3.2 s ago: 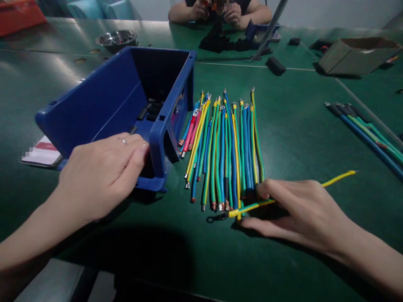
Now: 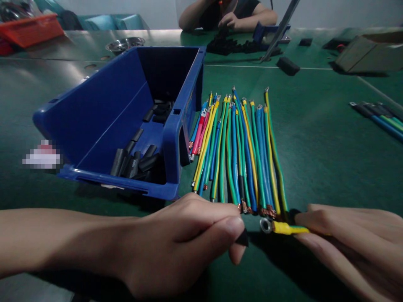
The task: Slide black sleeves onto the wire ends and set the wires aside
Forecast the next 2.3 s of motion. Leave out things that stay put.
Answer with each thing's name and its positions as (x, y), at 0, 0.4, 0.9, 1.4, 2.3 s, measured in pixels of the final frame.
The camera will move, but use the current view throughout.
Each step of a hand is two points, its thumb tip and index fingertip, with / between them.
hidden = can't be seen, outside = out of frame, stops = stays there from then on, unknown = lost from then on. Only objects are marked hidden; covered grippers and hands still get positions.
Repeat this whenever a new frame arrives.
yellow-green wire with ring terminal: (305, 230) (308, 247) (304, 242) (305, 242) (296, 237)
black sleeve: (241, 238) (240, 222) (244, 241) (236, 229) (237, 224)
left hand: (248, 223)/(234, 271) (250, 223)/(240, 261) (252, 224)/(243, 277) (252, 246)/(252, 251) (249, 241)/(259, 248)
right hand: (305, 233)/(298, 245) (310, 241)/(284, 236) (305, 245)/(284, 236) (306, 243)/(286, 233) (299, 238)/(280, 234)

